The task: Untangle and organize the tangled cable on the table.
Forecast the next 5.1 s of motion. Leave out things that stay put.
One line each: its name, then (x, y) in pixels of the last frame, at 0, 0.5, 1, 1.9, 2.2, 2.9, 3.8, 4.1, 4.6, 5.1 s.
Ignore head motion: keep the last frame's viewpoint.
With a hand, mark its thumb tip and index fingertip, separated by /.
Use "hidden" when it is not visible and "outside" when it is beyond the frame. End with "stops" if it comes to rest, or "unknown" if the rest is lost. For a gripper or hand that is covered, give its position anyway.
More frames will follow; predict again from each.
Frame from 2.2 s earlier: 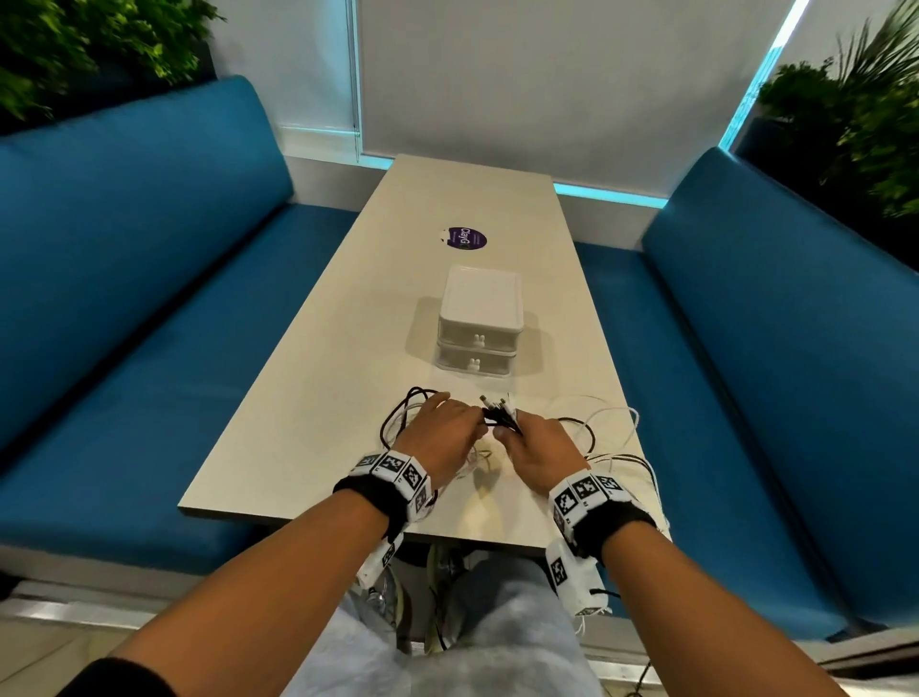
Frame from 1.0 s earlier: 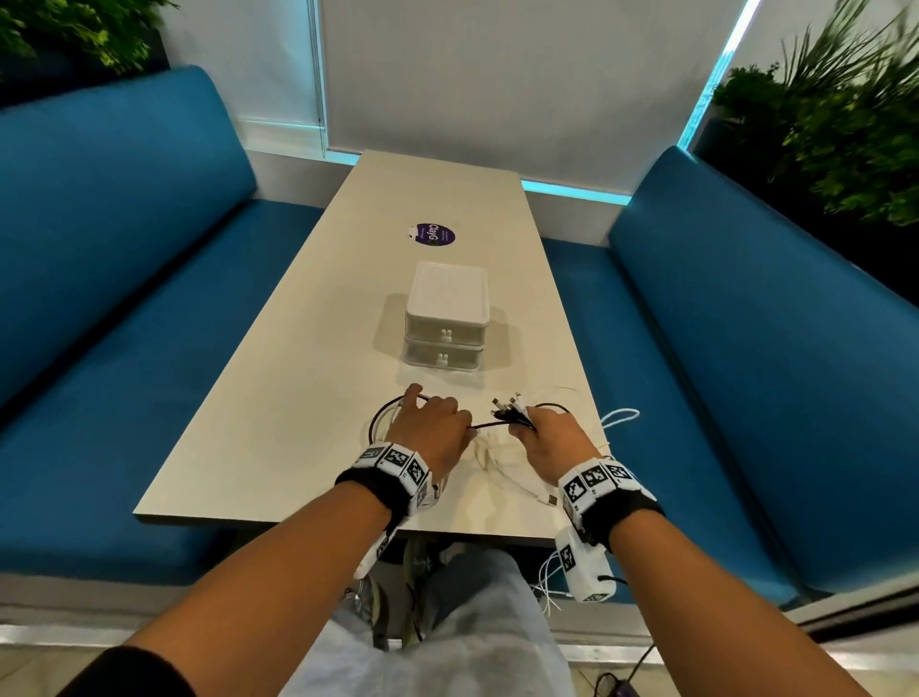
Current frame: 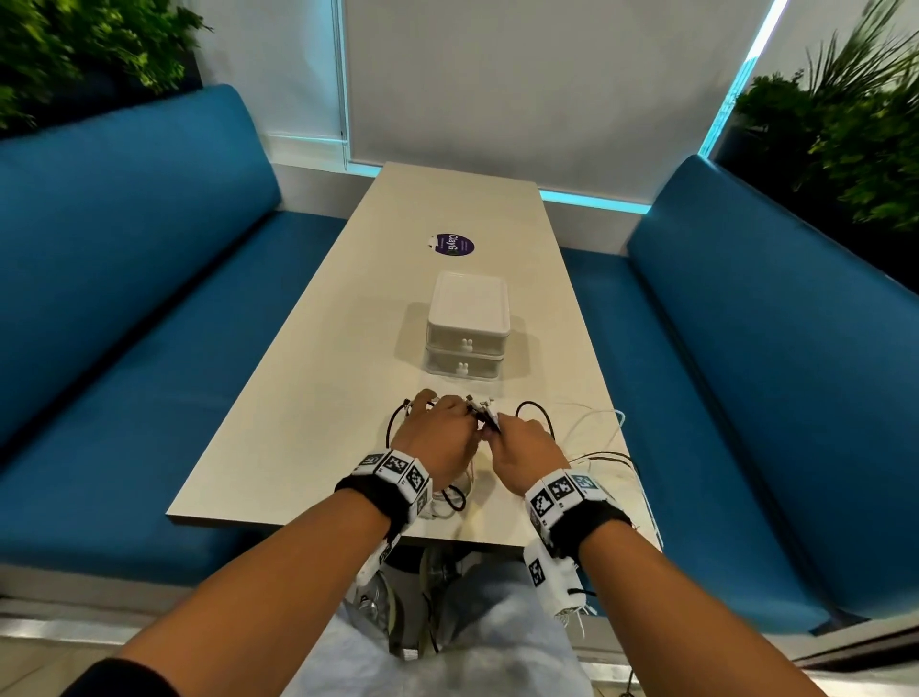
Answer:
bunch of black and white cables: (491, 424) (506, 435) (511, 425) (491, 430) (504, 432) (500, 414) (531, 420) (535, 418) (519, 410) (500, 426)
left hand: (475, 432)/(469, 434) (443, 445)/(435, 427) (462, 457)/(474, 439) (463, 441)/(468, 438) (441, 435)/(434, 441) (449, 430)/(451, 428) (425, 437)/(437, 403) (460, 444)/(467, 400) (456, 442)/(448, 447) (458, 438)/(465, 437)
right hand: (489, 429)/(494, 436) (539, 429)/(544, 436) (540, 420)/(544, 424) (489, 441)/(488, 447) (539, 429)/(545, 441) (502, 410)/(504, 418) (558, 429)/(559, 437) (551, 425)/(551, 433) (531, 409)/(532, 388) (499, 434)/(498, 441)

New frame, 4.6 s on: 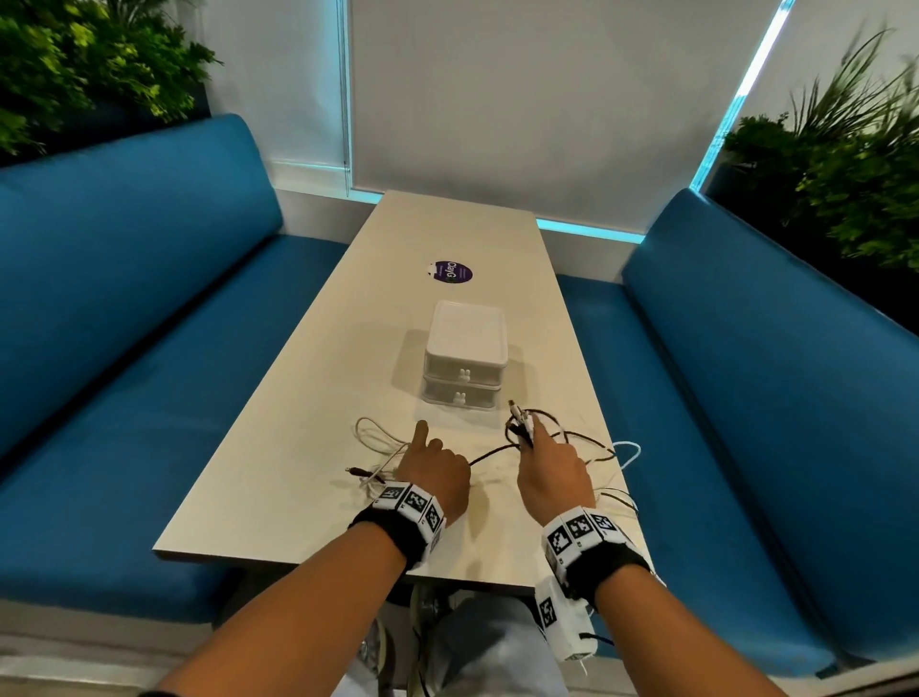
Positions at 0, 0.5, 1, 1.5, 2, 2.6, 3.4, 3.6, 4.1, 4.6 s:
bunch of black and white cables: (517, 443) (497, 459) (523, 449) (557, 453) (521, 454) (501, 449) (507, 445) (514, 451) (494, 441) (499, 454)
left hand: (452, 475)/(444, 479) (455, 470)/(462, 469) (454, 460)/(453, 468) (419, 451)/(430, 437) (408, 489)/(418, 478) (430, 452)/(442, 443) (466, 441)/(467, 445) (422, 435)/(431, 438) (435, 469)/(451, 461) (426, 457)/(424, 457)
right hand: (529, 442)/(530, 420) (496, 467)/(495, 474) (544, 452)/(543, 447) (570, 475)/(561, 478) (492, 460)/(497, 465) (482, 436)/(469, 454) (510, 418)/(501, 433) (552, 416)/(545, 432) (470, 419)/(468, 444) (510, 443)/(516, 450)

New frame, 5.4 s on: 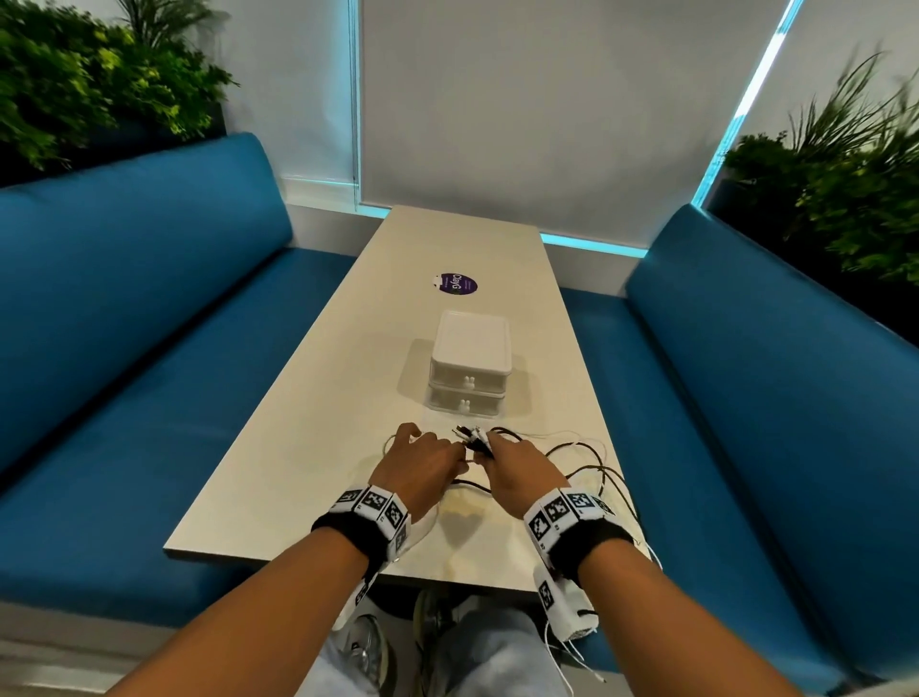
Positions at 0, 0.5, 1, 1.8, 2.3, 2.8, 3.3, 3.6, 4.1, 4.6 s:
bunch of black and white cables: (495, 453) (502, 451) (493, 452) (503, 451) (493, 450) (508, 450) (519, 457) (506, 452) (521, 462) (518, 457)
left hand: (459, 458)/(454, 461) (449, 465)/(443, 464) (453, 453)/(454, 458) (451, 451)/(446, 460) (478, 437)/(475, 435) (460, 418)/(460, 423) (451, 409)/(453, 409) (481, 418)/(480, 415) (403, 449)/(425, 447) (405, 505)/(410, 501)
right hand: (481, 453)/(483, 451) (518, 435)/(516, 426) (494, 454)/(491, 451) (532, 425)/(530, 429) (490, 430)/(485, 436) (524, 426)/(530, 430) (561, 443)/(567, 453) (520, 415)/(518, 427) (589, 467)/(588, 476) (547, 442)/(558, 457)

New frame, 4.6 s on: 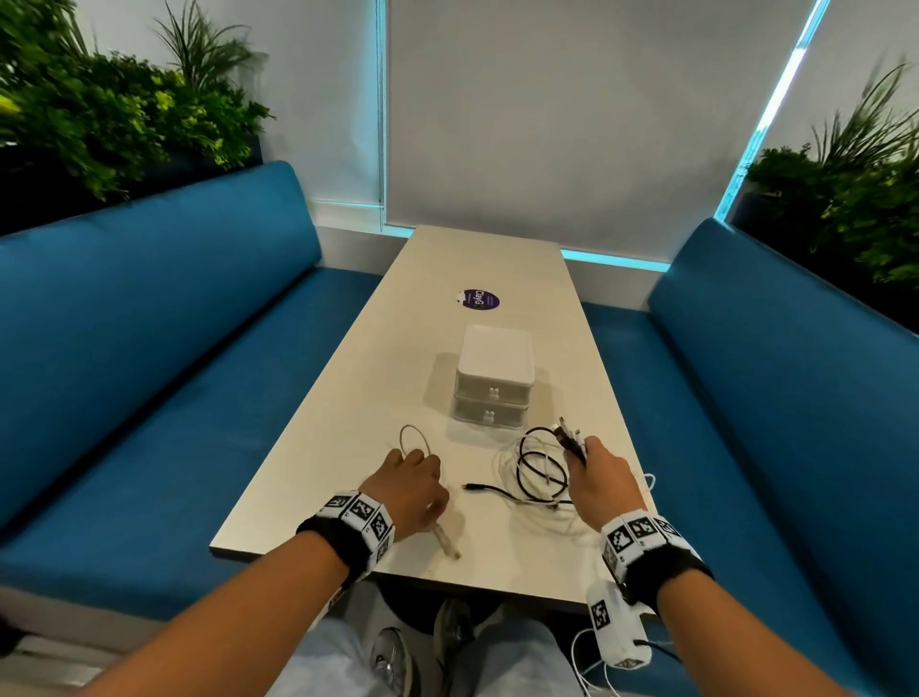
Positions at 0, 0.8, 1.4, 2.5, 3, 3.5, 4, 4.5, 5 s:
bunch of black and white cables: (543, 466) (530, 454) (521, 441) (528, 470) (524, 471) (530, 468) (537, 470) (530, 466) (523, 468)
left hand: (432, 512)/(437, 508) (506, 459)/(503, 456) (502, 436)/(504, 428) (487, 478)/(469, 484) (504, 479)/(486, 478) (496, 479)/(476, 494) (480, 466)/(471, 480) (507, 472)/(497, 483) (486, 470)/(487, 483)
right hand: (571, 451)/(583, 466) (511, 431)/(510, 446) (506, 409)/(503, 432) (541, 448)/(542, 465) (515, 470)/(517, 483) (527, 456)/(531, 469) (562, 471)/(564, 477) (524, 473)/(522, 483) (513, 471)/(508, 492)

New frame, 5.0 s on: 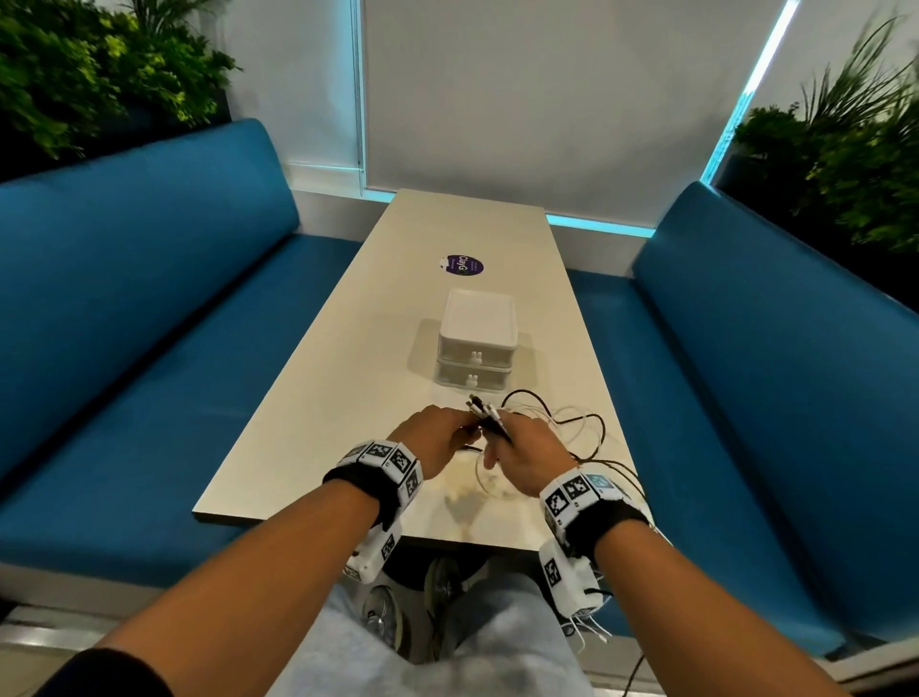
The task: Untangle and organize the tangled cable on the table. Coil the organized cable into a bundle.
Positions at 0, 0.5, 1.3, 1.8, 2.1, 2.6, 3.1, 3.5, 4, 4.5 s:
bunch of black and white cables: (505, 428) (516, 429) (497, 419) (491, 426) (494, 425) (493, 419) (465, 422) (479, 434) (486, 425) (490, 433)
left hand: (468, 431)/(469, 444) (455, 428)/(460, 425) (460, 377)/(444, 403) (457, 371)/(442, 388) (459, 376)/(438, 390) (473, 377)/(467, 397) (418, 327)/(431, 338) (465, 386)/(449, 376) (386, 380)/(373, 381) (350, 403)/(335, 405)
right hand: (495, 431)/(490, 451) (527, 424)/(528, 432) (469, 422)/(480, 434) (463, 424)/(475, 444) (484, 418)/(491, 440) (456, 432)/(460, 440) (467, 456)/(474, 455) (515, 463)/(514, 456) (596, 457)/(572, 431) (645, 469)/(631, 449)

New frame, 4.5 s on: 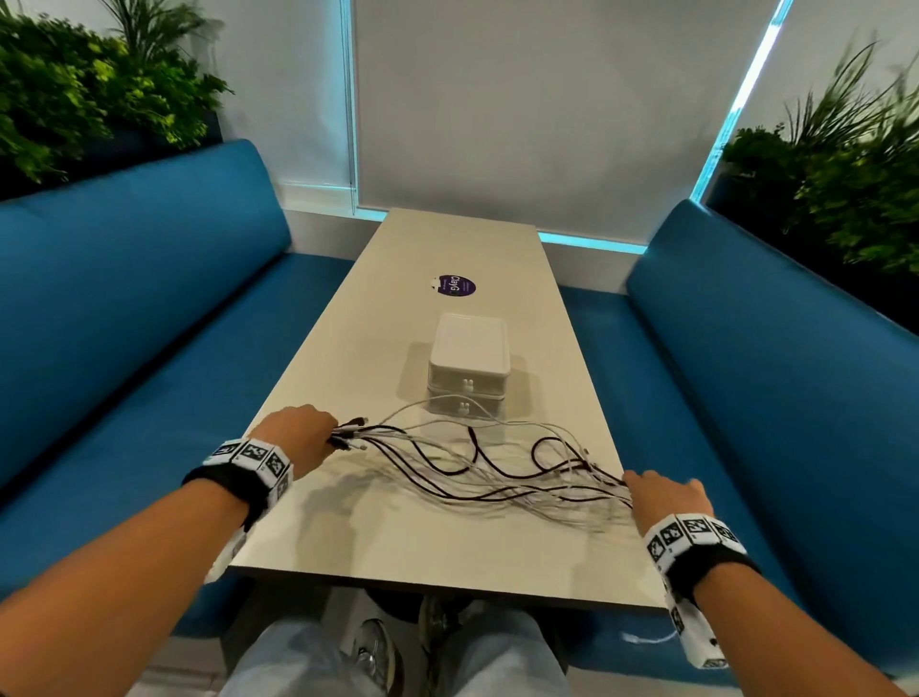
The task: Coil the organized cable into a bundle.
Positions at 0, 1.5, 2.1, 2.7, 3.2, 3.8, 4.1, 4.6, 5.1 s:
bunch of black and white cables: (482, 466) (497, 472) (482, 468) (488, 466) (490, 462) (448, 442) (467, 437) (516, 435) (512, 452)
left hand: (336, 436)/(320, 438) (361, 415)/(342, 418) (356, 409)/(341, 410) (365, 413)/(352, 414) (378, 412)/(365, 413) (409, 430)/(385, 435) (399, 400)/(390, 405) (366, 357)/(353, 366) (352, 359)/(337, 374)
right hand: (645, 503)/(630, 480) (650, 518)/(643, 495) (560, 510)/(563, 468) (580, 510)/(623, 524) (570, 509)/(609, 450) (416, 486)/(428, 418) (479, 472)/(488, 469) (673, 515)/(684, 528) (692, 542)/(714, 555)

